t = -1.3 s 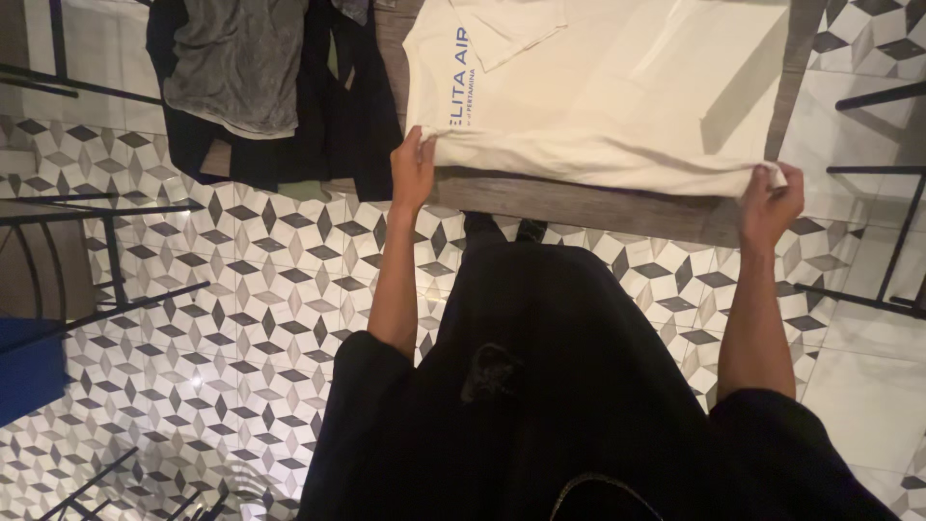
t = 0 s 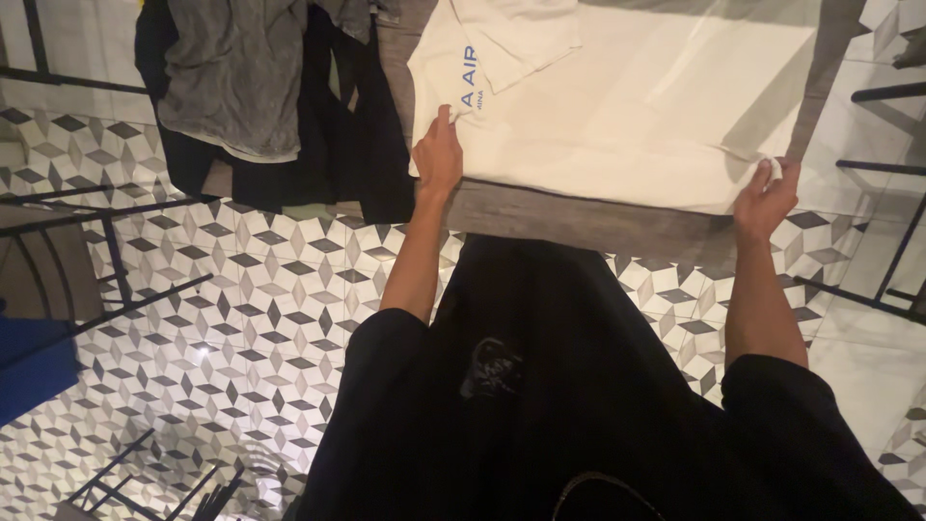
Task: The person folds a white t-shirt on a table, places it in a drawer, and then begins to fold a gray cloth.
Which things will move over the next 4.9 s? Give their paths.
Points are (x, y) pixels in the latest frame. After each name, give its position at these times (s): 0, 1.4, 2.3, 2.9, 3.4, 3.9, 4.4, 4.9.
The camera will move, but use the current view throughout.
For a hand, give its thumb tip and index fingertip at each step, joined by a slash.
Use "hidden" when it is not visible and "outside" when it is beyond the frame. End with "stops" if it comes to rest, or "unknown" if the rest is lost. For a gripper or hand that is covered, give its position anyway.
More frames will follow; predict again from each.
left hand: (451, 125)/(447, 106) (546, 175)/(547, 135) (517, 175)/(507, 141) (474, 161)/(469, 125) (534, 169)/(534, 131) (430, 125)/(410, 78) (501, 36)/outside (480, 8)/outside
right hand: (769, 165)/(775, 159) (623, 173)/(653, 139) (613, 186)/(639, 148) (636, 194)/(672, 156) (597, 180)/(619, 140) (733, 152)/(777, 125) (769, 59)/(770, 7) (766, 43)/(778, 32)

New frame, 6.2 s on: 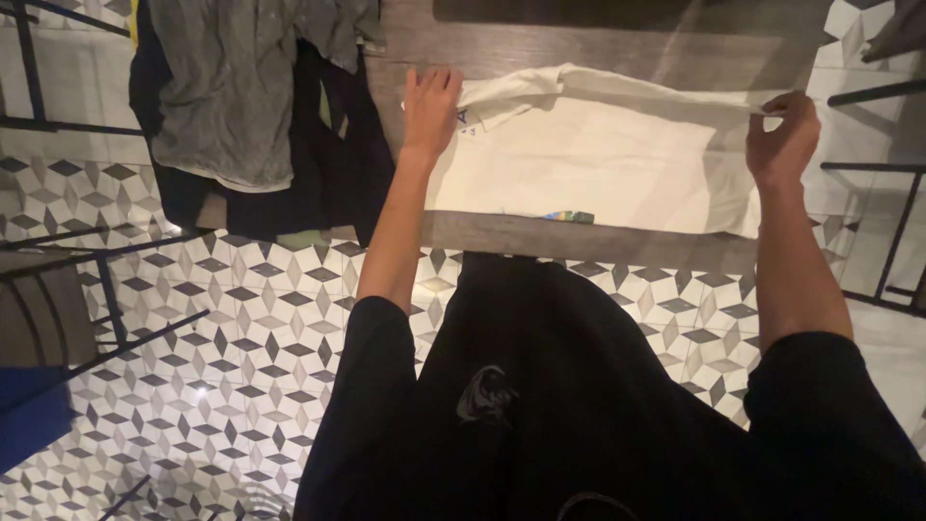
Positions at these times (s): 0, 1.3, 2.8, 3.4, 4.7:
left hand: (451, 92)/(457, 79) (550, 174)/(551, 129) (478, 146)/(468, 107) (562, 160)/(562, 117) (560, 172)/(569, 134)
right hand: (762, 120)/(770, 116) (571, 165)/(594, 124) (571, 165)/(591, 127) (572, 164)/(594, 125) (648, 186)/(681, 151)

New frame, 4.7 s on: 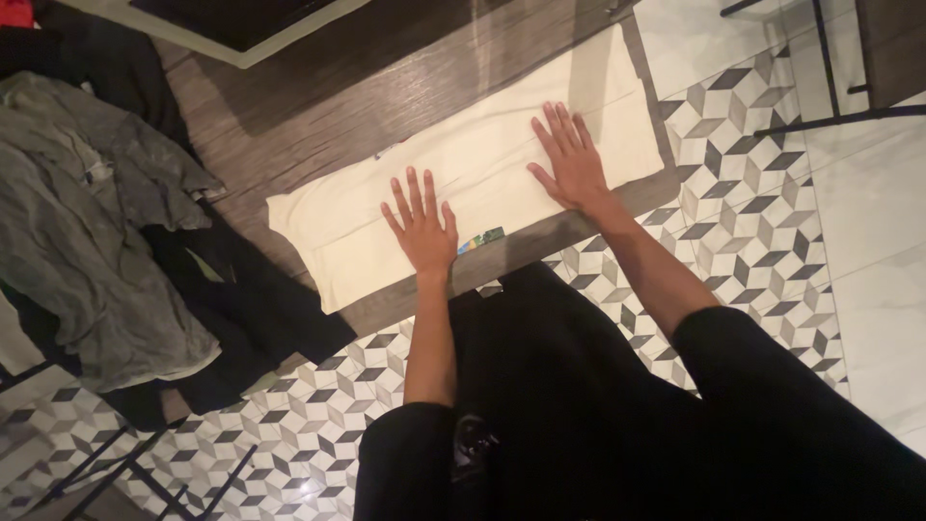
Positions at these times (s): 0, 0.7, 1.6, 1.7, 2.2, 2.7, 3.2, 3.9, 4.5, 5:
left hand: (443, 205)/(426, 170) (542, 168)/(521, 125) (423, 181)/(398, 153) (402, 189)/(374, 161) (330, 229)/(288, 214) (360, 206)/(333, 176) (366, 228)/(341, 199) (394, 217)/(370, 187) (400, 219)/(369, 189) (560, 166)/(581, 131)
right hand: (534, 163)/(543, 115) (553, 149)/(556, 106) (538, 143)/(537, 102) (538, 143)/(537, 100) (516, 154)/(518, 110) (416, 203)/(406, 161) (417, 199)/(410, 159) (523, 162)/(573, 143) (540, 165)/(583, 140) (574, 146)/(610, 119)

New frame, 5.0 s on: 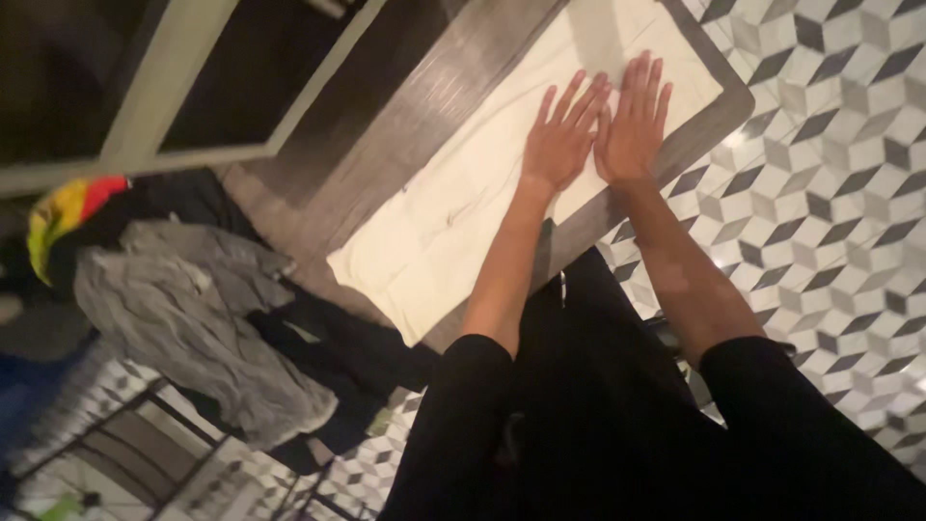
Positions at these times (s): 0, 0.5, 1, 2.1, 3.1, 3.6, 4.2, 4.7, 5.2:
left hand: (592, 127)/(604, 83) (629, 112)/(641, 58) (612, 82)/(624, 20) (540, 125)/(547, 78) (439, 187)/(419, 153) (402, 243)/(390, 212) (418, 261)/(400, 234) (453, 228)/(426, 186) (545, 149)/(521, 103)
right hand: (601, 101)/(635, 57) (631, 122)/(684, 88) (636, 134)/(704, 97) (585, 140)/(628, 93) (517, 166)/(555, 116) (524, 168)/(549, 122) (520, 186)/(522, 142) (610, 120)/(649, 72) (638, 92)/(672, 53)

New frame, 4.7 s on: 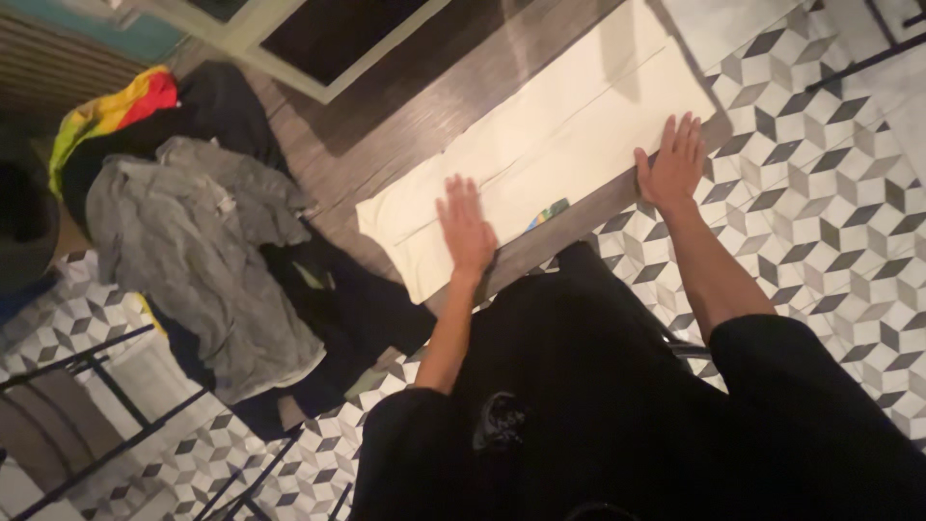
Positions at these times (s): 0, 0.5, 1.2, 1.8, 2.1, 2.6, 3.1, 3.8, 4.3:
white t-shirt with blue lettering: (530, 152) (530, 152) (536, 162) (538, 165) (527, 164) (517, 165) (513, 172) (508, 178) (495, 187)
left hand: (481, 224)/(465, 179) (576, 165)/(563, 119) (596, 137)/(583, 101) (576, 142)/(546, 110) (555, 152)/(520, 126) (572, 156)/(521, 121) (581, 171)/(523, 121) (582, 176)/(525, 122) (568, 167)/(532, 126)
right hand: (636, 151)/(676, 114) (665, 130)/(698, 101) (653, 87)/(679, 71) (659, 69)/(653, 53) (660, 64)/(653, 59) (666, 59)/(657, 45) (671, 72)/(659, 44) (632, 92)/(614, 71) (595, 109)/(580, 83)

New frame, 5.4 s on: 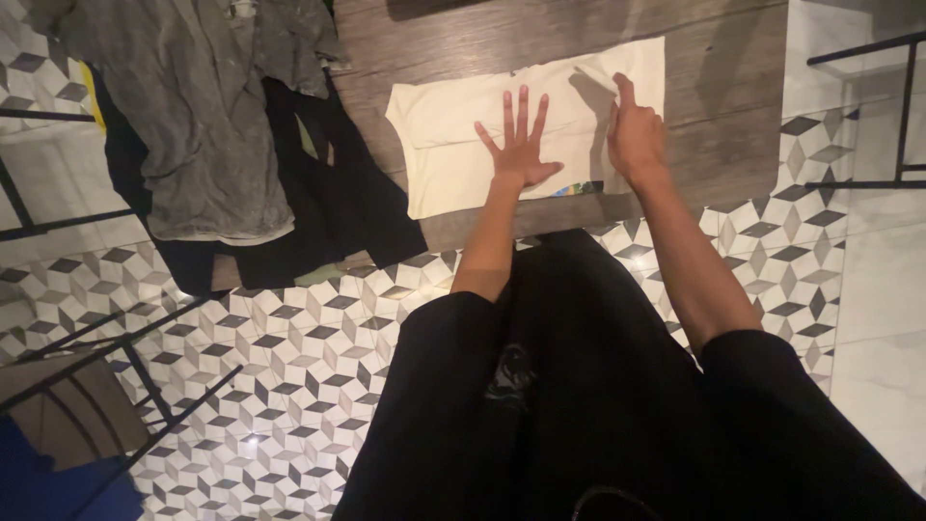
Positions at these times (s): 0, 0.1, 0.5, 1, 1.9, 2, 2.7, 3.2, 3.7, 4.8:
left hand: (564, 171)/(544, 95) (563, 172)/(544, 97) (557, 168)/(543, 94) (555, 159)/(540, 95) (603, 116)/(606, 74) (593, 102)/(603, 58) (571, 178)/(586, 135) (593, 122)/(606, 77) (595, 118)/(609, 74) (588, 154)/(608, 116)
right hand: (614, 106)/(618, 75) (609, 108)/(614, 77) (563, 124)/(593, 83) (584, 133)/(603, 85) (599, 126)/(616, 85) (595, 131)/(617, 89) (597, 130)/(615, 88) (592, 127)/(614, 88) (615, 135)/(659, 105) (616, 129)/(646, 96)

